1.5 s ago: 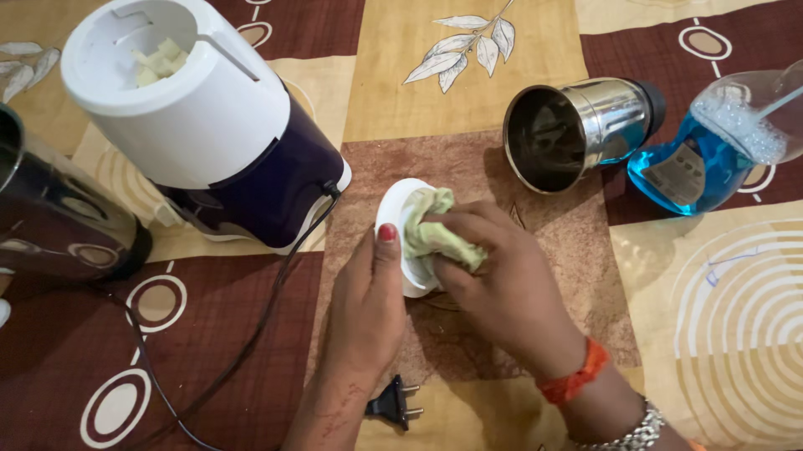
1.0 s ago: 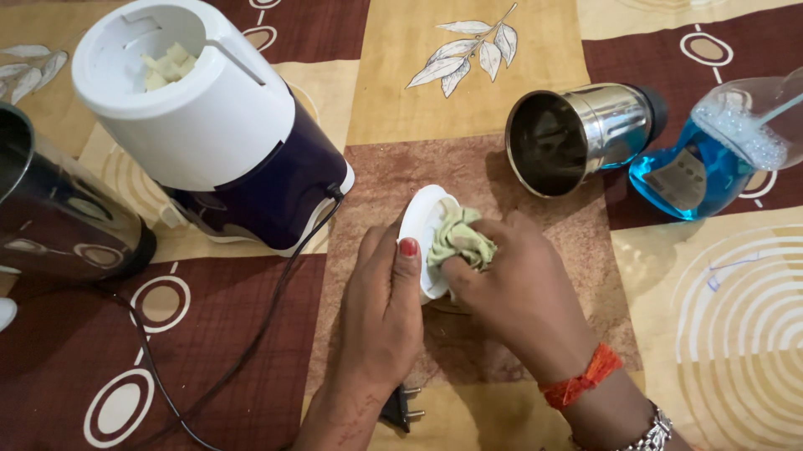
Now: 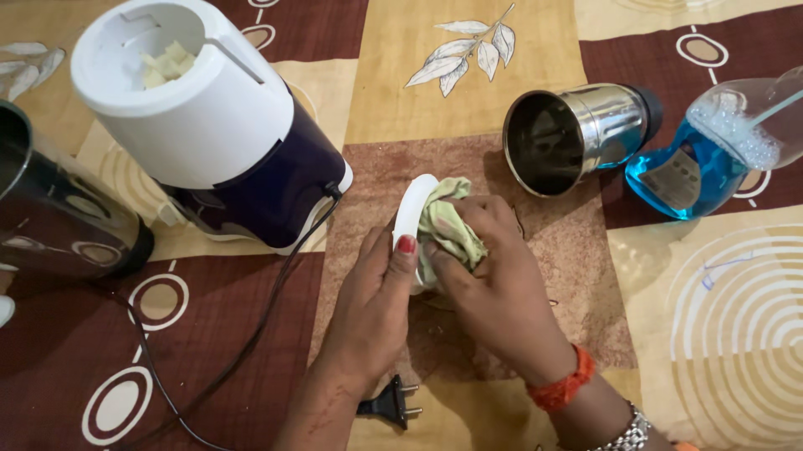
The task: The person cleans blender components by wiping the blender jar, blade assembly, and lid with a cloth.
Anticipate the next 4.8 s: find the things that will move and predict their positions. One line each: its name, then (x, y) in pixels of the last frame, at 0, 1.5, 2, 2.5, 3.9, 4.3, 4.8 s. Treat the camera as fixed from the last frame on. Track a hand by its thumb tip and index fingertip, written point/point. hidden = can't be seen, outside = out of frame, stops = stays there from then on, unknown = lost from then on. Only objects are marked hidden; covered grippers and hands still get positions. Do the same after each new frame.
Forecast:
white round plastic lid: (414, 225) (418, 219) (426, 233) (431, 230) (409, 243) (403, 241) (420, 254)
light green cloth: (449, 228) (452, 267) (451, 259) (454, 269) (460, 246) (458, 279) (472, 239)
left hand: (406, 235)/(425, 217) (389, 230)/(417, 221) (389, 229)/(414, 214) (404, 234)/(417, 221) (388, 238)/(395, 239) (377, 225)/(384, 227) (443, 282)/(423, 244)
right hand: (434, 254)/(438, 211) (465, 243)/(439, 244) (452, 284)/(454, 264) (440, 278)/(457, 264) (452, 261)/(462, 231) (459, 262)/(436, 260) (478, 225)/(469, 216)

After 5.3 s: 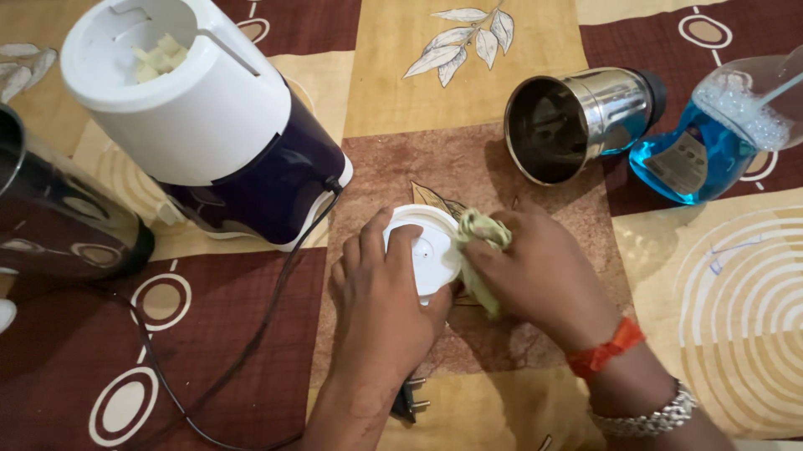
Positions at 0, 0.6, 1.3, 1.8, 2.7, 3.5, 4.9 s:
white round plastic lid: (423, 253) (426, 242) (409, 225) (419, 251) (389, 243) stops
light green cloth: (481, 244) (513, 220) (475, 232) (457, 220) (426, 237) (425, 237) (465, 210)
left hand: (444, 293)/(413, 222) (462, 274)/(389, 188) (411, 232)/(400, 189) (393, 253)/(423, 204) (354, 233)/(400, 215) (350, 232)/(395, 221) (342, 235)/(382, 212)
right hand: (469, 246)/(486, 230) (525, 191)/(507, 184) (494, 215)/(462, 196) (451, 235)/(457, 197) (415, 290)/(418, 212) (430, 268)/(416, 225) (458, 230)/(464, 200)

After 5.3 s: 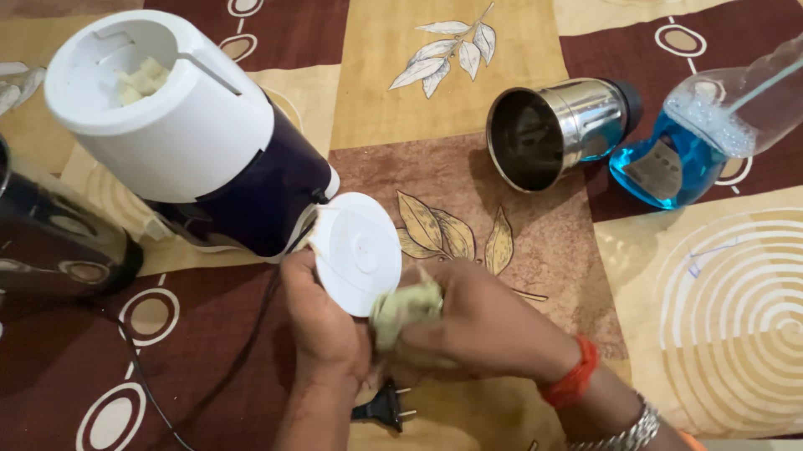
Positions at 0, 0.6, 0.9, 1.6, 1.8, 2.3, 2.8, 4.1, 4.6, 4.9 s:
white round plastic lid: (358, 253) (358, 253) (348, 246) (366, 251) (371, 254) (386, 261) (366, 254) (383, 255) (388, 241) (373, 237)
light green cloth: (406, 309) (423, 261) (405, 312) (431, 252) (408, 245) (441, 218) (431, 271) (414, 288) (455, 221) (439, 228)
left hand: (309, 252)/(337, 226) (319, 252)/(338, 231) (296, 250)/(336, 225) (322, 250)/(362, 220) (333, 246)/(376, 224) (348, 249)/(390, 210) (315, 255)/(355, 231) (342, 243)/(393, 218) (386, 229)/(348, 216) (373, 227)/(319, 221)
right hand: (407, 339)/(389, 317) (418, 273)/(416, 261) (409, 317)/(383, 304) (422, 278)/(415, 245) (409, 273)/(395, 233) (439, 241)/(432, 207) (428, 287)/(445, 285) (417, 311)/(398, 294) (454, 240)/(445, 199) (439, 248)/(426, 213)

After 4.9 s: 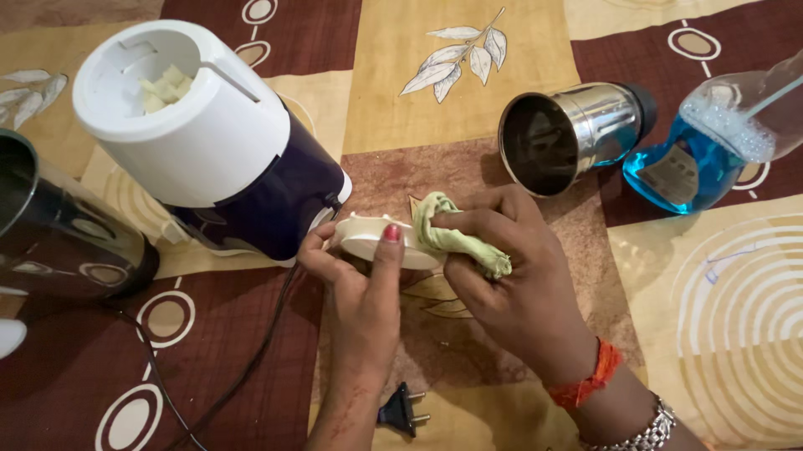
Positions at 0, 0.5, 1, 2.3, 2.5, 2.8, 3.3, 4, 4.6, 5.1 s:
white round plastic lid: (386, 243) (378, 220) (403, 205) (427, 194) stops
light green cloth: (454, 234) (484, 233) (486, 238) (478, 340) (474, 338) (483, 337) (525, 318) (475, 257) (499, 304) (499, 304)
large steel blender jar with white handle: (63, 228) (63, 228) (63, 228) (63, 228) (63, 228) outside (297, 271) (353, 241) (351, 229) (361, 236)
left hand: (388, 233)/(334, 227) (349, 234)/(345, 223) (400, 237)/(406, 234) (351, 267)/(338, 267) (124, 247)/(56, 238) (20, 255)/(5, 249) (246, 375)/(247, 358) (377, 309)/(329, 295) (342, 297)/(329, 281) (368, 310)/(346, 317)
right hand: (454, 255)/(442, 219) (478, 235)/(470, 219) (477, 236)/(485, 213) (466, 287)/(446, 285) (460, 288)/(441, 286) (464, 292)/(447, 282) (496, 272)/(510, 230) (468, 241)/(486, 210) (537, 212)/(561, 203) (696, 121)/(775, 63)

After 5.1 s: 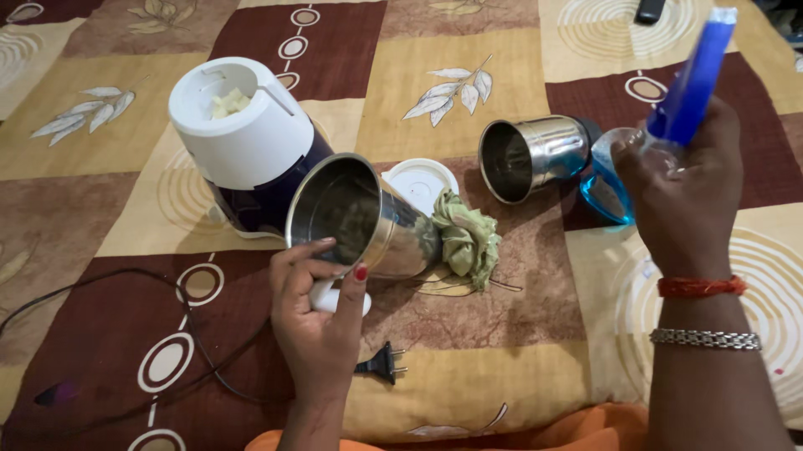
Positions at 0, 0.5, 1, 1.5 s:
large steel blender jar with white handle: (364, 223) (355, 226) (329, 228) (343, 234)
spray bottle of blue cleaner: (640, 157) (597, 237) (504, 275) (523, 259)
left hand: (364, 270)/(347, 278) (340, 257)/(338, 263) (334, 268)/(333, 261) (338, 269)/(339, 270)
right hand: (618, 142)/(668, 102) (569, 197)/(566, 150) (408, 286)/(405, 247) (432, 233)/(431, 200)

